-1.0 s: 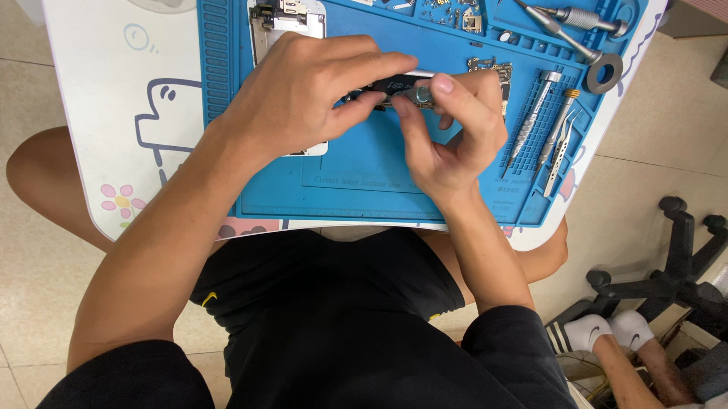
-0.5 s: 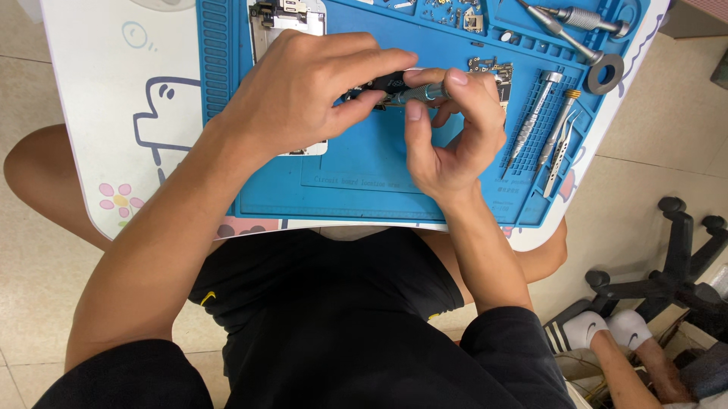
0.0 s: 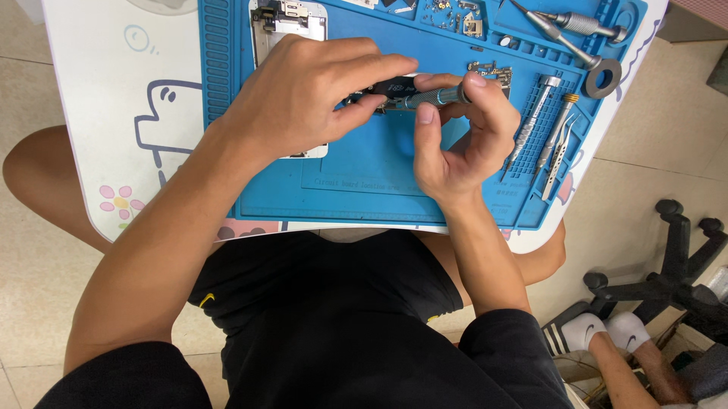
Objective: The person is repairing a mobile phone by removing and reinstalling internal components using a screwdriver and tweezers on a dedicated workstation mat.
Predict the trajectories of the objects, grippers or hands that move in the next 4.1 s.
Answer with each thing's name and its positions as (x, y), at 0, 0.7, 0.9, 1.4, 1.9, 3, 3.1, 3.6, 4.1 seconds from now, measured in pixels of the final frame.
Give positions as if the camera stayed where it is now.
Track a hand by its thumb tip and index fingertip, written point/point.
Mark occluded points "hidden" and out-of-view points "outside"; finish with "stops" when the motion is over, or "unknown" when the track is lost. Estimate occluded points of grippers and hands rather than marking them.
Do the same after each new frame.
teal precision screwdriver: (430, 99) (423, 101) (425, 101) (428, 102) (572, 54) (567, 43) (580, 43) (593, 46) (578, 45)
open phone chassis with black battery: (402, 90) (398, 90) (399, 89) (399, 90) (421, 92) (432, 116) (432, 116) (432, 116) (425, 115)
left hand: (380, 97)/(411, 65) (379, 98)/(408, 65) (380, 98)/(409, 65) (379, 95)/(408, 65) (386, 107)/(404, 56) (481, 29)/(479, 16) (472, 19)/(470, 7) (466, 15)/(471, 1) (415, 123)/(419, 80)
right hand: (430, 106)/(470, 84) (421, 107)/(453, 90) (424, 108)/(459, 92) (427, 109)/(469, 94) (579, 72)/(641, 67) (562, 53)/(614, 40) (576, 53)/(629, 43) (587, 58)/(647, 48) (571, 57)/(636, 44)

